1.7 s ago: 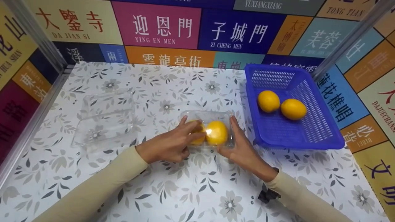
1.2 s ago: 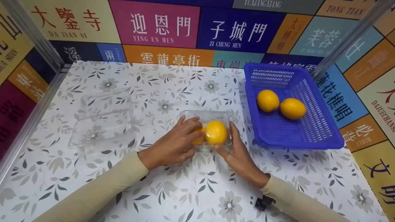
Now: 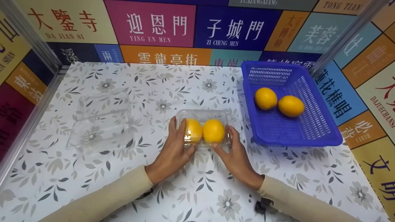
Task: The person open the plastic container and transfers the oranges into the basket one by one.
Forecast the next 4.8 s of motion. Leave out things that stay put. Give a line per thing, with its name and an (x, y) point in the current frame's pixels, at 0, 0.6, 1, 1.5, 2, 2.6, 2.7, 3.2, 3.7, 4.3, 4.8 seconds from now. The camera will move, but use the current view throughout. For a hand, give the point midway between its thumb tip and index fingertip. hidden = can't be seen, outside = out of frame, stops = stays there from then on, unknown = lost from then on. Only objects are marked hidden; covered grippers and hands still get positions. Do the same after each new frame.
left hand: (194, 129) (193, 129) (193, 129) (193, 129) (195, 130) (199, 127) (200, 126) (200, 125) (198, 126) (198, 124) (198, 119)

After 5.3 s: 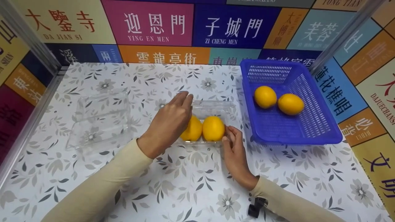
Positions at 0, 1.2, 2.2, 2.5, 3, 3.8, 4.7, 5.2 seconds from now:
clear plastic clamshell container: (204, 122) (203, 114) stops
left hand: (193, 100) (183, 93) (181, 109) (181, 113) (180, 120) (182, 126) stops
right hand: (230, 129) (230, 129) (229, 129) (230, 129) (230, 129) (230, 129) (224, 126) (213, 129)

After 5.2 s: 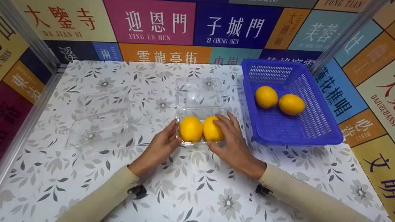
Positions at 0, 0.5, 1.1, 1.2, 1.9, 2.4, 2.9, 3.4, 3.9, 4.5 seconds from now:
orange: (191, 129) (191, 129) (191, 129) (191, 129) (191, 129) (191, 128) (192, 123) (200, 119) (208, 116) (215, 115)
right hand: (215, 129) (207, 126) (201, 126) (199, 126) (194, 126) (193, 125) (196, 121) (203, 116) (212, 113) (219, 112)

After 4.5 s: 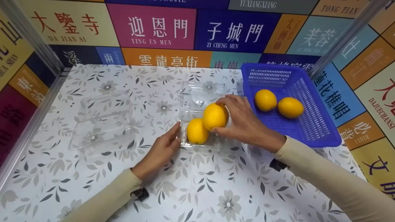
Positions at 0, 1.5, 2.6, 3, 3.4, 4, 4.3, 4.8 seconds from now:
orange: (215, 117) (237, 110) (258, 104) (266, 107) (269, 110) (276, 117) (281, 121) (294, 126)
right hand: (219, 114) (239, 104) (259, 98) (268, 100) (270, 103) (276, 111) (282, 116) (294, 120)

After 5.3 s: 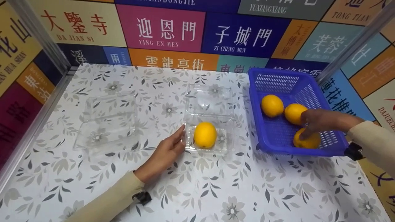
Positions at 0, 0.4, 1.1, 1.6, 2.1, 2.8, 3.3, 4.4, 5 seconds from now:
right hand: (302, 128) (297, 116) (279, 103) (261, 105) (253, 108) (239, 114) (224, 119) (211, 130) (207, 132)

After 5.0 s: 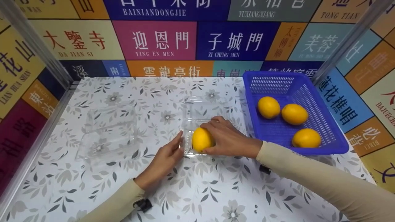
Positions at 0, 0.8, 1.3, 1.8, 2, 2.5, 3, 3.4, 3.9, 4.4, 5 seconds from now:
orange: (203, 140) (203, 139) (206, 136) (212, 135) (213, 135) (217, 132) (228, 128) (238, 125) (245, 124) (256, 118) (268, 111)
right hand: (205, 137) (204, 136) (208, 133) (214, 132) (216, 132) (219, 129) (230, 124) (239, 121) (247, 119) (258, 113) (269, 107)

